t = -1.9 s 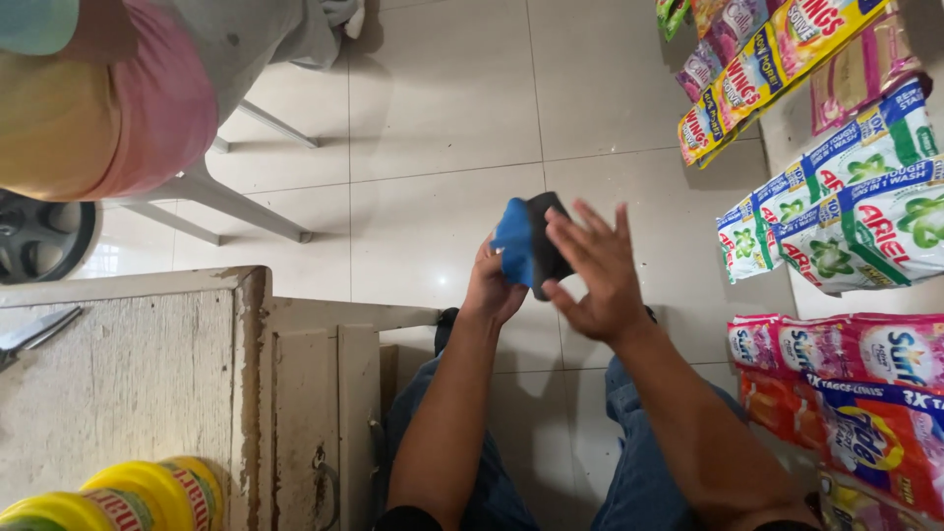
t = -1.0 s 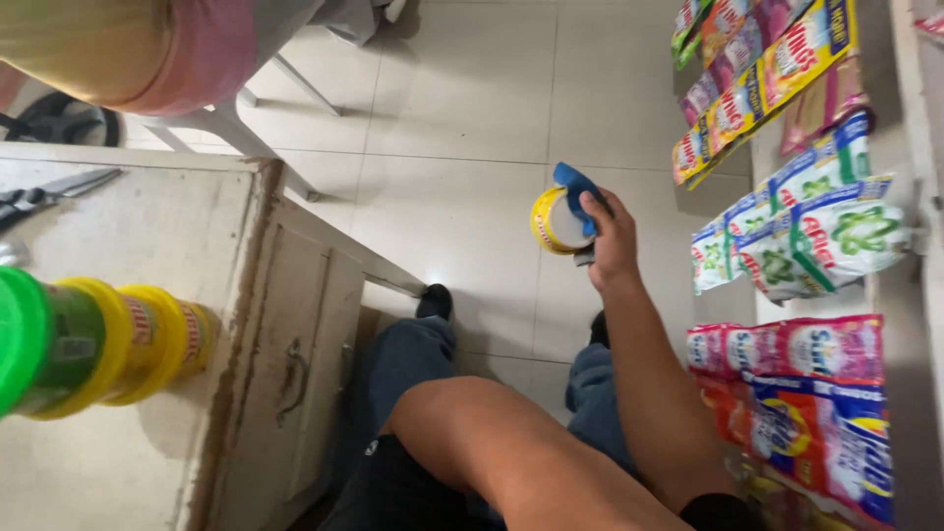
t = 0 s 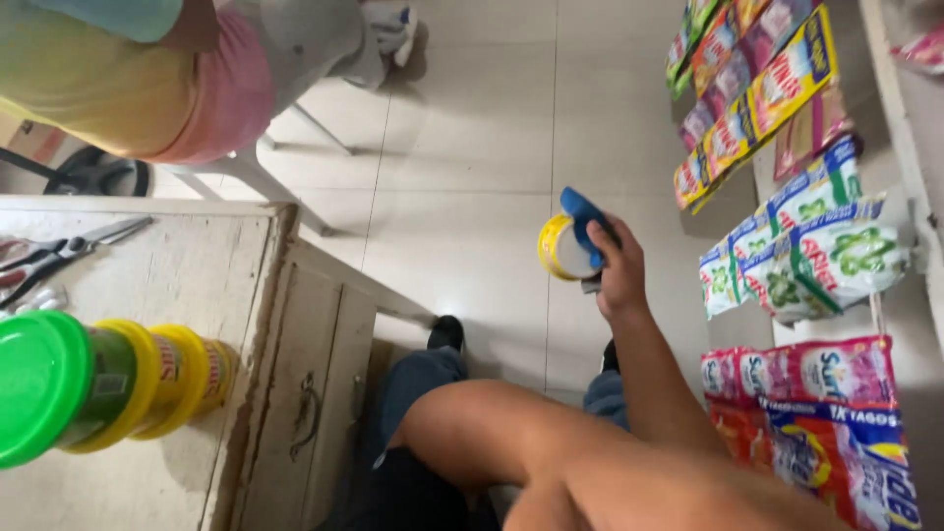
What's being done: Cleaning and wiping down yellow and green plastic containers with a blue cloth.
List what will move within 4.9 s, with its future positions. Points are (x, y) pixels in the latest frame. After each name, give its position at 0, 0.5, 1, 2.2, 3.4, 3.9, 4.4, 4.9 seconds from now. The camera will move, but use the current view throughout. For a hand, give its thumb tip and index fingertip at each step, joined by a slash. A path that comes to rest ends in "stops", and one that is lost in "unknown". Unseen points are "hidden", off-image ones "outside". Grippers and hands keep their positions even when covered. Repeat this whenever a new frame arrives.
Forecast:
yellow plastic tub with white base: (565, 248) (553, 256) (525, 235) hidden (542, 238) hidden hidden hidden
blue, teal and black cloth: (587, 229) (584, 241) (535, 255) (517, 259) (525, 266) (527, 254) stops
left hand: (637, 330)/(666, 246) (547, 261)/(550, 250) (507, 248)/(538, 237) (489, 253)/(533, 243) (510, 253)/(542, 243) (509, 258)/(536, 250) (507, 249)/(533, 236) (508, 252)/(537, 239)
right hand: (594, 225)/(590, 214) (591, 244)/(584, 237) (523, 295)/(531, 254) (521, 288)/(521, 258) (513, 291)/(526, 253) (523, 281)/(539, 240) (519, 280)/(543, 226) (512, 289)/(540, 234)

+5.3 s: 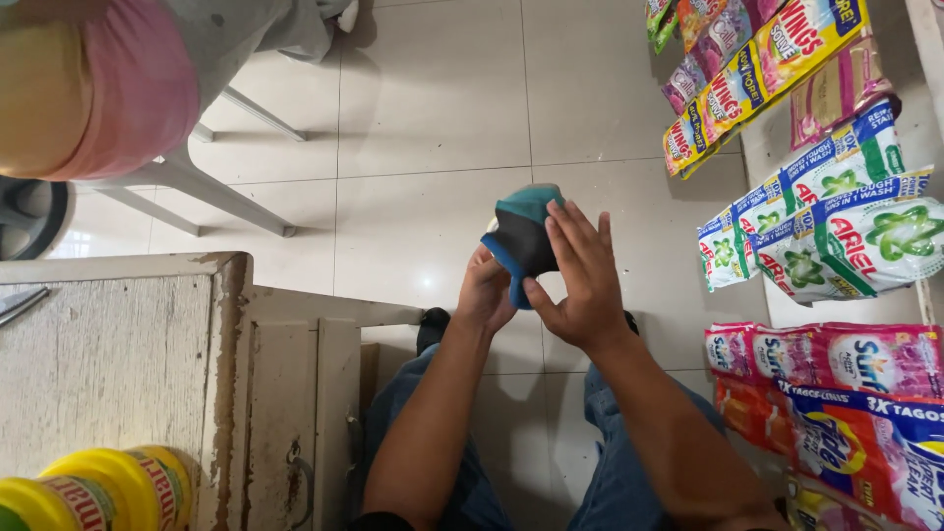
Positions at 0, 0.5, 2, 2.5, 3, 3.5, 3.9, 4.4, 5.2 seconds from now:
yellow plastic tub with white base: hidden (496, 247) (420, 266) (439, 269) (493, 247) (512, 236) stops
blue, teal and black cloth: (525, 240) (522, 238) (436, 278) (459, 284) (516, 251) (528, 250) (521, 254) stops
left hand: (510, 246)/(522, 221) (516, 262)/(500, 231) (428, 292)/(411, 273) (446, 287)/(427, 280) (501, 262)/(487, 245) (541, 264)/(518, 229) (528, 265)/(498, 222) (516, 261)/(498, 231) (518, 258)/(489, 231)
right hand: (527, 276)/(548, 219) (533, 269)/(533, 240) (450, 308)/(439, 272) (460, 307)/(450, 274) (515, 271)/(517, 228) (532, 270)/(532, 242) (528, 274)/(530, 235) (518, 287)/(516, 247) (520, 287)/(514, 252)

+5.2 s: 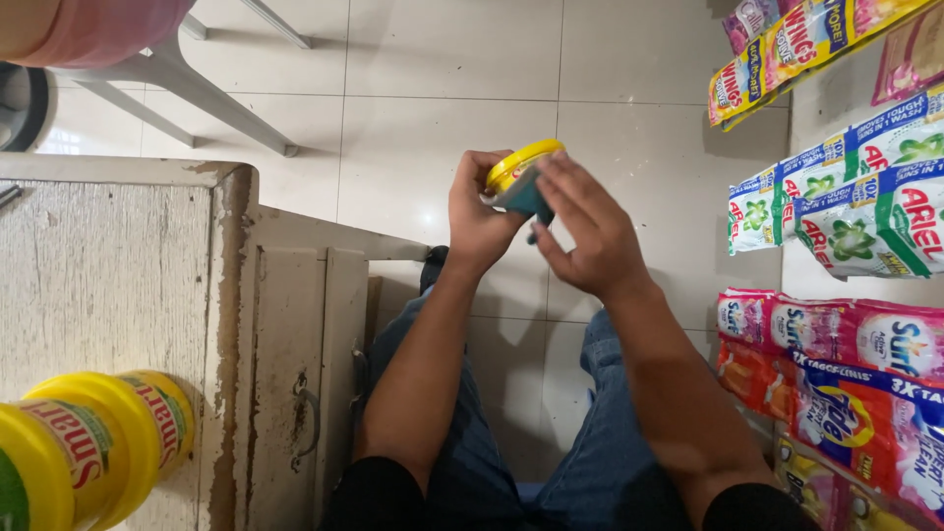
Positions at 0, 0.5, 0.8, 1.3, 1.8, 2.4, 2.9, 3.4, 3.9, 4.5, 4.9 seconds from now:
yellow plastic tub with white base: (521, 170) (520, 160) (517, 171) (525, 169) (526, 177) (523, 170) (495, 172) (516, 143) (529, 134) (536, 138) (546, 151)
blue, teal and black cloth: (528, 196) (535, 192) (538, 196) (525, 208) (522, 209) (528, 205) (485, 215) (499, 198) (516, 190) (529, 196) (544, 198)
left hand: (531, 199)/(504, 165) (529, 195)/(500, 156) (536, 200)/(515, 161) (529, 191)/(509, 163) (524, 196)/(513, 166) (530, 192)/(506, 164) (465, 194)/(481, 180) (471, 185)/(514, 157) (491, 171)/(520, 149) (512, 163)/(548, 149) (528, 171)/(537, 136)
right hand: (532, 229)/(531, 188) (534, 218)/(548, 166) (517, 238)/(534, 175) (520, 242)/(528, 191) (529, 246)/(529, 209) (535, 231)/(538, 196) (496, 266)/(488, 226) (514, 244)/(515, 195) (531, 233)/(545, 180) (530, 217)/(547, 174) (580, 195)/(572, 186)

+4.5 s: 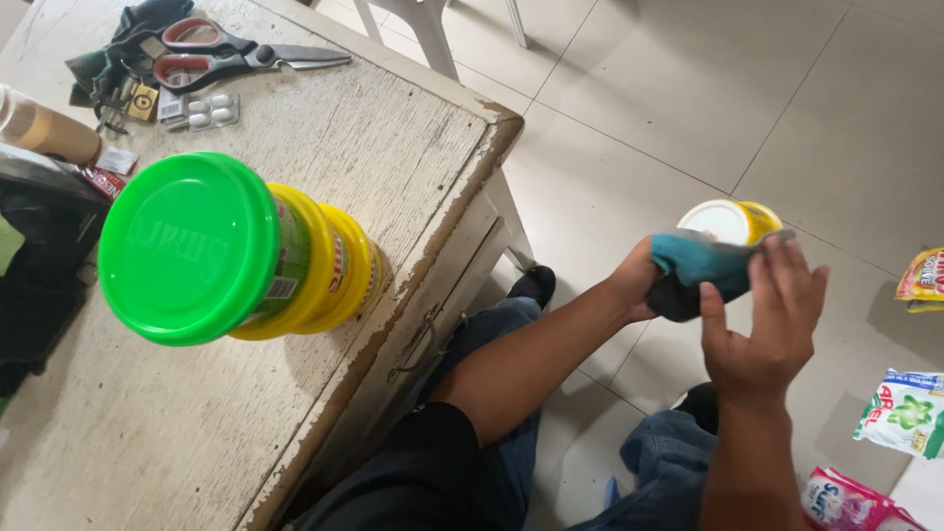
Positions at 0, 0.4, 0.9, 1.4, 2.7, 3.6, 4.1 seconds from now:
yellow plastic tub with white base: (729, 227) (734, 242) (725, 249) (715, 253) (701, 267) (699, 253) (711, 250)
blue, teal and black cloth: (701, 270) (714, 279) (714, 299) (716, 304) (734, 308) (723, 302) (731, 291)
left hand: (695, 235)/(730, 242) (710, 249)/(729, 226) (708, 253)/(733, 238) (706, 266)/(729, 238) (698, 286)/(720, 242) (686, 251)/(728, 252) (680, 233)/(728, 245)
right hand: (705, 286)/(747, 259) (758, 293)/(758, 282) (746, 288)/(752, 279) (723, 299)/(750, 269) (713, 300)/(758, 258) (687, 301)/(740, 259) (690, 299)/(750, 254)

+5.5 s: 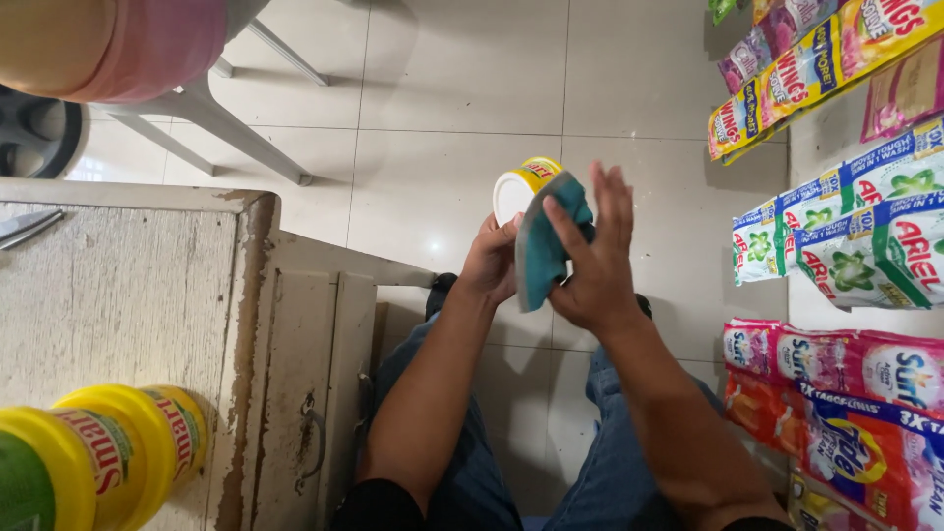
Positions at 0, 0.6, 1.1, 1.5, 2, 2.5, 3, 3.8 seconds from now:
yellow plastic tub with white base: (527, 193) (521, 192) (516, 200) (508, 189) (523, 212) (522, 208) (535, 205) (529, 203)
blue, teal and black cloth: (547, 240) (542, 240) (540, 237) (515, 264) (552, 248) (566, 245) (562, 249) (559, 250)
left hand: (518, 215)/(547, 187) (519, 215)/(539, 185) (520, 226)/(539, 180) (493, 218)/(526, 179) (490, 203)/(543, 185) (503, 205)/(536, 179) (528, 225)/(544, 190) (523, 223)/(543, 189)
right hand: (528, 262)/(545, 203) (521, 270)/(539, 210) (518, 276)/(533, 213) (506, 291)/(514, 227) (520, 265)/(542, 207) (538, 262)/(558, 203) (543, 260)/(569, 200) (541, 258)/(562, 205)

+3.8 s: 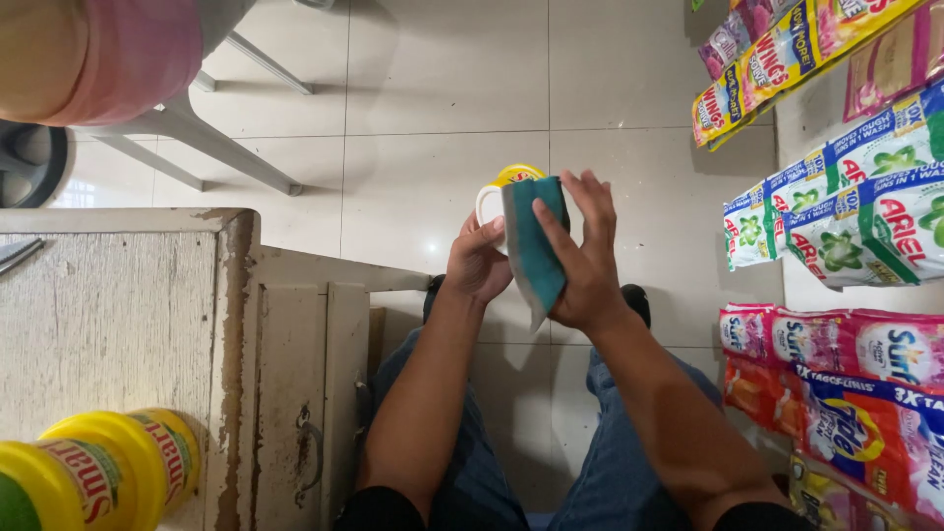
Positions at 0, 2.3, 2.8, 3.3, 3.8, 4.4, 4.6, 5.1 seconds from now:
yellow plastic tub with white base: (506, 199) (525, 227) (508, 217) (497, 226) (492, 223) (489, 203) (501, 215) (503, 218)
blue, teal and black cloth: (537, 243) (566, 234) (537, 229) (524, 223) (517, 229) (516, 231) (526, 236) (529, 227)
left hand: (500, 220)/(520, 184) (541, 228)/(557, 197) (523, 220)/(533, 191) (484, 198)/(513, 194) (482, 197)/(519, 193) (485, 199)/(526, 192) (504, 207)/(531, 199) (507, 211)/(528, 193)
right hand: (520, 253)/(536, 198) outside (521, 260)/(532, 206) (515, 270)/(523, 213) (515, 290)/(515, 214) (518, 285)/(521, 205) (501, 301)/(529, 200) (507, 272)/(535, 198)

